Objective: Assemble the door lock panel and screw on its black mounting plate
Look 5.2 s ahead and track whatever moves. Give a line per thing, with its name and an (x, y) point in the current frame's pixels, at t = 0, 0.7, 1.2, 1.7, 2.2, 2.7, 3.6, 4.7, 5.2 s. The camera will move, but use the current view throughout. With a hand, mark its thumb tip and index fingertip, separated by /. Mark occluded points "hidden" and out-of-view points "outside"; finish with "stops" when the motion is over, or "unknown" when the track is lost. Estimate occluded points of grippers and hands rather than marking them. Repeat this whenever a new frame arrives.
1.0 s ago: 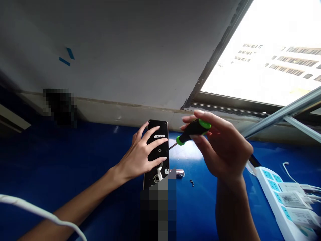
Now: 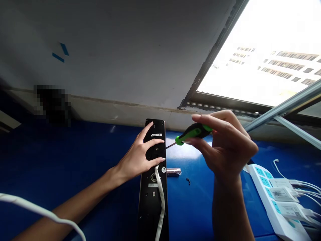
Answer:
green and black screwdriver: (191, 133) (189, 134) (190, 133) (193, 132) (189, 130) (226, 136) (235, 181) (277, 209) (256, 207)
small black screw: hidden hidden hidden hidden hidden hidden hidden (177, 189) (170, 191)
left hand: (163, 159)/(163, 143) (164, 159)/(164, 143) (165, 159)/(164, 142) (164, 158)/(164, 142) (166, 159)/(165, 142) (168, 158)/(171, 140) (185, 185)/(190, 185) (177, 202)/(176, 198) (174, 197)/(170, 194)
right hand: (191, 133)/(198, 112) (191, 134)/(195, 114) (192, 135)/(194, 111) (188, 131)/(194, 111) (187, 135)/(188, 108) (210, 138)/(238, 110) (227, 177)/(240, 167) (255, 196)/outside (236, 188)/(294, 189)

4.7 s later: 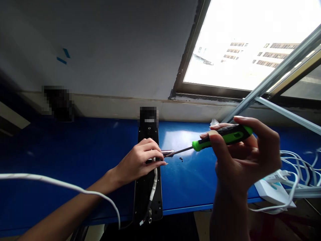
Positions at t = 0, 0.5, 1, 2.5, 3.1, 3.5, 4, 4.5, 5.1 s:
green and black screwdriver: (218, 138) (205, 139) (181, 125) (167, 122) (167, 118) (207, 140) (210, 147) (246, 145) (208, 134)
small black screw: (165, 156) (159, 158) hidden hidden hidden hidden hidden hidden hidden
small black screw: hidden hidden hidden hidden hidden hidden hidden (185, 158) (161, 158)
left hand: (165, 166)/(164, 162) (163, 162)/(158, 159) (164, 156)/(162, 144) (160, 154)/(158, 144) (160, 152)/(159, 142) (176, 154)/(180, 155) (178, 158)/(182, 160) (187, 162)/(184, 161) (164, 167)/(161, 165)
right hand: (208, 136)/(237, 120) (195, 133)/(221, 118) (175, 136)/(192, 109) (174, 123)/(168, 102) (166, 123)/(166, 96) (201, 143)/(212, 125) (205, 148)/(218, 136) (228, 145)/(272, 128) (191, 139)/(233, 112)

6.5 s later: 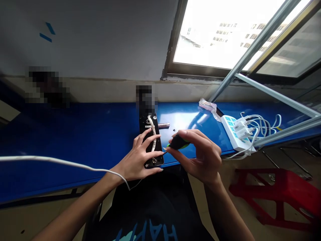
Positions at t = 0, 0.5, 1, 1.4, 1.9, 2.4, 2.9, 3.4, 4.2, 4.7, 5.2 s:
green and black screwdriver: (177, 143) (178, 148) (177, 149) (181, 137) (181, 138) (179, 136) (181, 139) (178, 135) (200, 132) (200, 123) (199, 124)
left hand: (160, 168)/(163, 155) (160, 165)/(164, 156) (160, 161)/(164, 149) (160, 155)/(164, 146) (159, 154)/(163, 146) (160, 155)/(163, 146) (160, 154)/(163, 146) (160, 154)/(164, 146) (162, 156)/(165, 137) (173, 131)/(175, 132) (172, 132)/(171, 133)
right hand: (170, 150)/(182, 133) (170, 154)/(182, 138) (174, 152)/(180, 135) (185, 142)/(184, 125) (180, 141)/(183, 125) (186, 138)/(182, 121) (180, 139)/(183, 124) (184, 139)/(181, 122) (190, 133)/(205, 118) (198, 123)/(206, 116) (198, 123)/(205, 117)

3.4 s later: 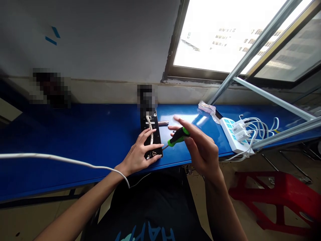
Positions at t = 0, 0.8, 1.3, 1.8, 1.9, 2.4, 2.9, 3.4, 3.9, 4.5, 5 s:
green and black screwdriver: (178, 136) (199, 133) (199, 125) (198, 125) (198, 125) (207, 126) (210, 124) (155, 140) (143, 146) (147, 144) (143, 143)
small black screw: hidden hidden hidden hidden (173, 131) (174, 132) (164, 137) (146, 157) hidden hidden hidden
left hand: (159, 155)/(163, 147) (162, 157)/(165, 138) (172, 133)/(175, 133) (171, 133)/(171, 134) (171, 133)/(170, 135) (174, 134)/(174, 133) (167, 138)/(165, 138) (146, 160)/(147, 152) (144, 161)/(146, 152) stops
right hand: (183, 139)/(180, 122) (189, 134)/(203, 120) (197, 124)/(204, 117) (197, 124)/(204, 119) (196, 124)/(204, 119) (203, 125)/(216, 119) (202, 123)/(228, 111) (152, 142)/(156, 126) (155, 149)/(142, 132) (152, 145)/(144, 129) (152, 145)/(139, 129)

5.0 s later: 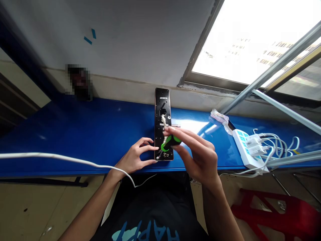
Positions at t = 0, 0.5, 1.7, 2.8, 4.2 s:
green and black screwdriver: (169, 143) (171, 142) (173, 138) (218, 131) (183, 122)
small black screw: hidden hidden hidden (185, 135) (160, 137)
left hand: (156, 161)/(158, 150) (156, 161)/(158, 150) (153, 158)/(157, 148) (182, 137)/(183, 137) (161, 141)/(160, 138)
right hand: (174, 146)/(171, 129) (173, 144)/(171, 128) (169, 146)/(172, 123) (211, 132)/(226, 124) (174, 129)/(188, 108)

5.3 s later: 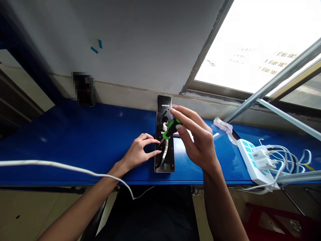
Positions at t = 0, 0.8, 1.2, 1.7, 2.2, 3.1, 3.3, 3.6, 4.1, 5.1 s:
green and black screwdriver: (171, 129) (171, 130) (173, 130) (171, 127) (175, 129) (222, 137) (219, 135) (226, 132) (222, 113) (189, 113)
small black screw: hidden hidden hidden hidden hidden hidden (188, 141) (189, 138) (184, 132) hidden
left hand: (160, 151)/(160, 142) (161, 151)/(160, 142) (161, 152)/(161, 143) (161, 152)/(160, 143) (161, 152)/(161, 143) (187, 142)/(188, 143) (185, 143)/(185, 144) (188, 141)/(187, 141) (185, 134)/(180, 136) (171, 140)/(172, 135)
right hand: (177, 130)/(172, 112) (175, 130)/(172, 113) (173, 129)/(173, 112) (175, 129)/(172, 108) (176, 128)/(175, 112) (217, 137)/(232, 128) (214, 136)/(226, 129) (219, 133)/(236, 126) (211, 118)/(233, 102) (186, 119)/(191, 100)

